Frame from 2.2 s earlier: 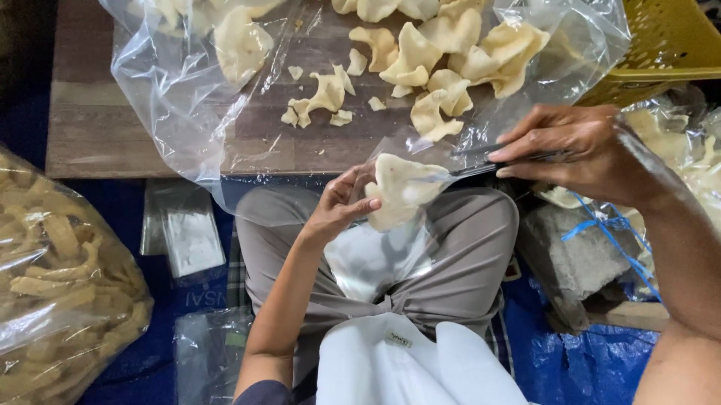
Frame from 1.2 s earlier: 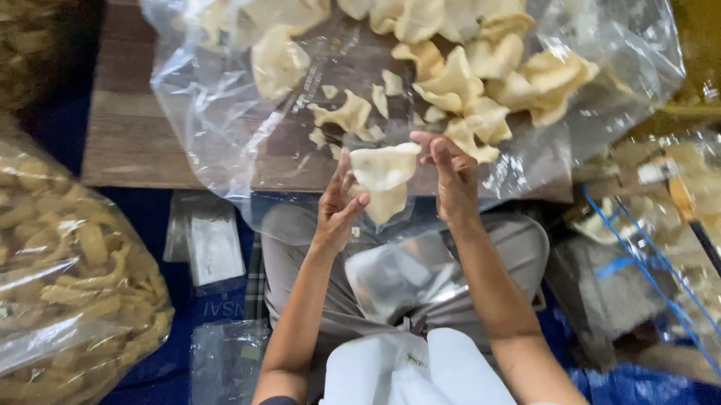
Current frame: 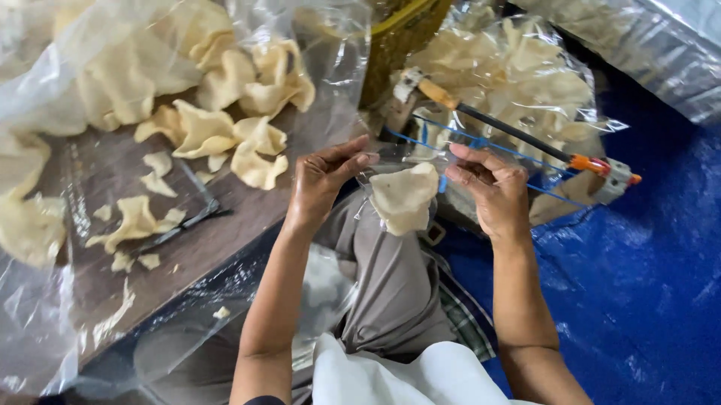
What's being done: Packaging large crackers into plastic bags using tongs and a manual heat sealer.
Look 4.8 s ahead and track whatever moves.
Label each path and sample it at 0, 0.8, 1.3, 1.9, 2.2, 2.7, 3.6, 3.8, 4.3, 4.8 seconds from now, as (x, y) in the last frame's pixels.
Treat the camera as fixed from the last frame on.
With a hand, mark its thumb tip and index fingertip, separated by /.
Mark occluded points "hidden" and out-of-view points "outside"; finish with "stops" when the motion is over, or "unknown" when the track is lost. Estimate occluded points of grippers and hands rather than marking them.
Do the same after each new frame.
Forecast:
small clear plastic bag: (402, 191) (474, 189) (478, 186) (483, 185) (474, 204) (445, 220) (520, 56) hidden hidden hidden
large white cracker: (403, 196) (476, 193) (479, 190) (482, 189) (472, 206) (446, 224) (520, 56) hidden hidden hidden
left hand: (364, 159)/(361, 138) (462, 134)/(439, 137) (467, 128)/(441, 132) (465, 135)/(449, 138) (464, 181)/(459, 174) (380, 171)/(385, 179) (335, 188)/(328, 158) (263, 207)/(260, 182) (247, 267)/(247, 252) (338, 264)/(305, 228)
right hand: (447, 170)/(456, 149) (526, 168)/(530, 174) (532, 166)/(534, 169) (532, 175)/(534, 176) (520, 185)/(519, 187) (502, 185)/(505, 193) (522, 90)/(510, 85) (371, 209)/(368, 208) (332, 255)/(335, 233) (322, 257)/(334, 254)

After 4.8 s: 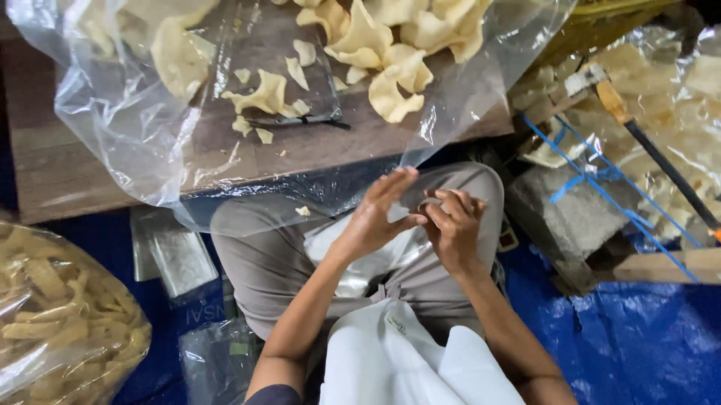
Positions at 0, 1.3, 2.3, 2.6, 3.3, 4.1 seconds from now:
metal tongs: (327, 115) (325, 78) (222, 54) (238, 39) (261, 42) (423, 99)
small clear plastic bag: (412, 211) (219, 267) (170, 228) (150, 240) (244, 219) (301, 182)
oval cream cracker: (182, 58) (182, 58) (182, 58) (182, 58) (187, 37) (391, 158)
left hand: (425, 220)/(416, 173) (167, 251)/(183, 241) (156, 263)/(160, 254) (158, 258)/(162, 246) (210, 210)/(226, 202) (276, 172)/(290, 181)
right hand: (411, 207)/(422, 210) (314, 109)/(334, 104) (243, 56)/(229, 46) (267, 49)/(248, 33) (293, 48)/(273, 29) (438, 123)/(438, 94)

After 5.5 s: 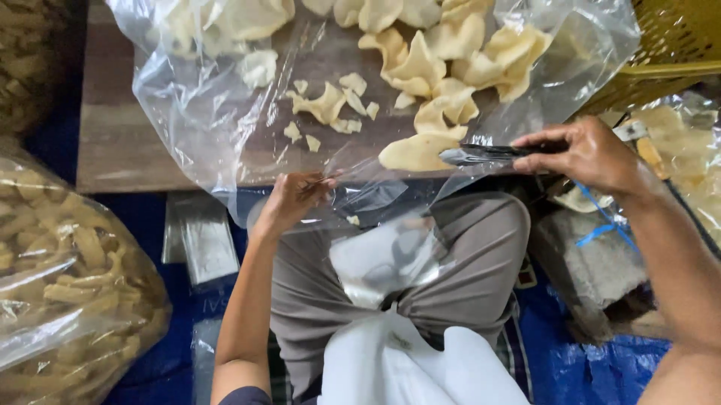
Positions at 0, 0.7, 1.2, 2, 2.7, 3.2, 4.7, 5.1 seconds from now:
metal tongs: (490, 153) (472, 126) (417, 84) (311, 49) (446, 83) (443, 143) (396, 60) (410, 106)
small clear plastic bag: (358, 194) (385, 188) (354, 172) (286, 164) (361, 177) (388, 191) (334, 163) (361, 148)
oval cream cracker: (419, 154) (402, 152) (348, 167) (283, 162) (359, 182) (377, 205) hidden hidden
small white cracker: (258, 68) (258, 68) (258, 68) (259, 50) (387, 105) (400, 186) (326, 160) (355, 159)
small cracker fragment: (353, 83) (353, 83) (353, 83) (353, 83) (353, 83) (353, 83) (351, 59) (355, 145)
left hand: (330, 187)/(332, 185) (353, 180)/(355, 155) (331, 162)/(342, 161) (292, 184)/(266, 146) (350, 208)/(341, 158) (373, 223)/(370, 161) (342, 180)/(324, 138) (369, 177)/(349, 128)
right hand: (524, 166)/(517, 147) (501, 125)/(505, 115) (438, 108)/(429, 74) (341, 59)/(330, 43) (488, 75)/(468, 64) (472, 137)/(457, 121) (438, 67)/(430, 45) (449, 113)/(434, 80)

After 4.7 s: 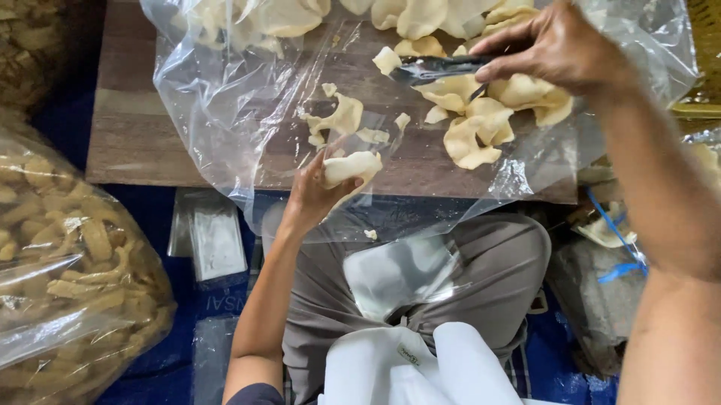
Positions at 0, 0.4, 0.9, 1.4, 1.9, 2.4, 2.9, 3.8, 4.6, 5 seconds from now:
metal tongs: (439, 69) (452, 122) (416, 153) stops
small clear plastic bag: (354, 166) (385, 154) (368, 163) (412, 175) (515, 231) (644, 312) (627, 322) (631, 320) (614, 340) (596, 298)
oval cream cracker: hidden hidden (381, 176) (418, 184) (513, 243) (640, 315) (616, 332) (623, 330) (612, 355) (594, 312)
small white cracker: (351, 168) (384, 170) (358, 163) (407, 174) (524, 249) (676, 318) (638, 329) (648, 327) (634, 354) (622, 312)
small cracker fragment: (386, 60) (378, 148) hidden hidden hidden hidden hidden hidden hidden hidden
left hand: (361, 185)/(346, 139) (390, 185)/(375, 132) (368, 172)/(326, 120) (405, 177)/(374, 119) (489, 175)/(489, 175) (631, 261)/(641, 259) (653, 269)/(625, 257) (659, 267)/(633, 254) (613, 290)/(606, 285) (609, 269)/(600, 262)
right hand: (481, 77)/(474, 52) (490, 130)/(476, 93) (401, 155)/(431, 122) (451, 129)/(448, 126) (607, 232)/(614, 234) (690, 343)/(702, 342) (681, 351)/(679, 359) (695, 353)/(688, 359) (677, 341)/(672, 347) (691, 335)/(672, 282)

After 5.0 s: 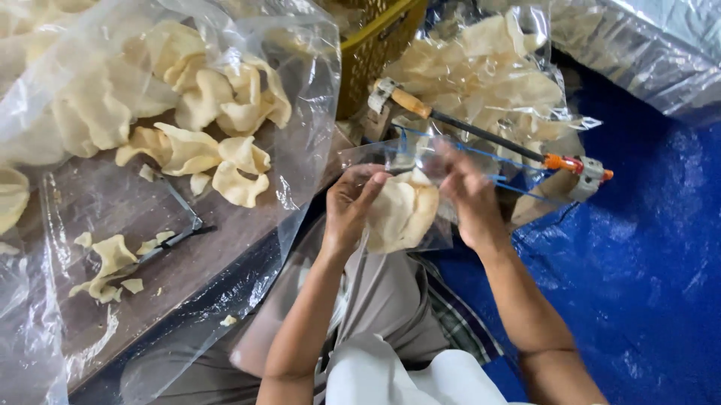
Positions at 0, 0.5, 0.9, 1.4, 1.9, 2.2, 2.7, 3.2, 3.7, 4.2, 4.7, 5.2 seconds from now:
metal tongs: (190, 225) (190, 225) (190, 225) (190, 225) (190, 225) (190, 225) (190, 225) (190, 225) (190, 225) (158, 167) (227, 73) (222, 75)
small clear plastic bag: (399, 202) outside hidden hidden hidden hidden hidden hidden hidden hidden hidden hidden
small clear plastic bag: hidden hidden hidden hidden hidden hidden hidden (319, 257) (268, 249) (175, 296) (190, 270) (194, 247)
oval cream cracker: (406, 214) outside hidden hidden hidden hidden hidden hidden hidden hidden hidden hidden
pointed wavy cream cracker: (187, 149) (187, 149) (187, 149) (187, 149) (187, 149) (187, 149) (187, 149) (187, 149) (187, 149) (187, 149) (187, 149) (171, 123)
left hand: (385, 176)/(385, 173) (309, 192)/(300, 167) (250, 216)/(247, 198) (236, 255)/(234, 242) (323, 238)/(309, 232) (322, 240)/(322, 241) (314, 236)/(314, 240) (312, 229)/(309, 235) (255, 268)/(256, 269) (156, 314)/(148, 303) (162, 288)/(178, 274) (149, 249)/(177, 248)
right hand: (451, 180)/(437, 143) outside (310, 192)/(315, 200) (317, 236)/(326, 234) (331, 242)/(332, 242) (337, 253)/(332, 249) (340, 245)/(324, 225) (325, 230)/(326, 230) (263, 217)/(270, 216) (166, 207)/(184, 187) (253, 80)/(252, 53) (243, 74)/(236, 53)

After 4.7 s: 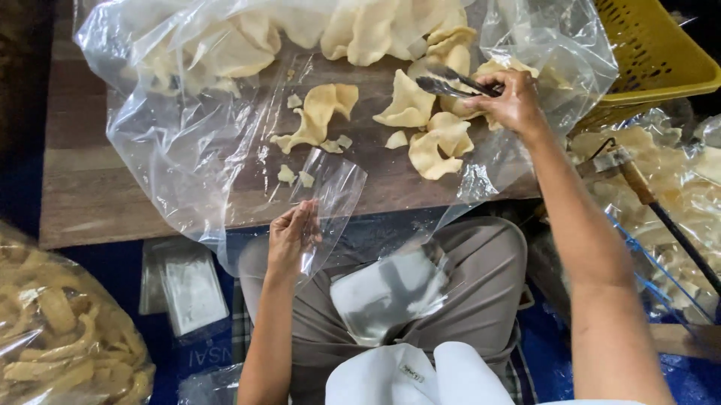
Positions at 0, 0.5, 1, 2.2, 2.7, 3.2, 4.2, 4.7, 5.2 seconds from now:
metal tongs: (457, 84) (465, 86) (511, 85) (509, 159) (520, 164) (505, 164) (489, 151) (421, 121) (463, 89)
small clear plastic bag: (327, 208) (348, 195) (368, 205) (385, 227) (388, 228) (384, 228) (381, 221) (363, 201) (352, 219)
pointed wavy cream cracker: (404, 101) (405, 96) (424, 116) (454, 207) (462, 210) (448, 211) (431, 198) (375, 128) (370, 134)
left hand: (303, 207)/(315, 204) (322, 175)/(335, 186) (337, 177)/(354, 181) (370, 207)/(374, 201) (366, 203)/(373, 205) (370, 202)/(376, 200) (371, 205)/(375, 195) (332, 189)/(336, 183) (323, 208)/(332, 207)
right hand: (468, 101)/(483, 81) (475, 95)/(482, 76) (515, 94)/(525, 63) (527, 165)/(518, 145) (539, 172)/(529, 143) (517, 168)/(504, 144) (501, 156)/(489, 133) (418, 123)/(430, 108) (478, 90)/(474, 77)

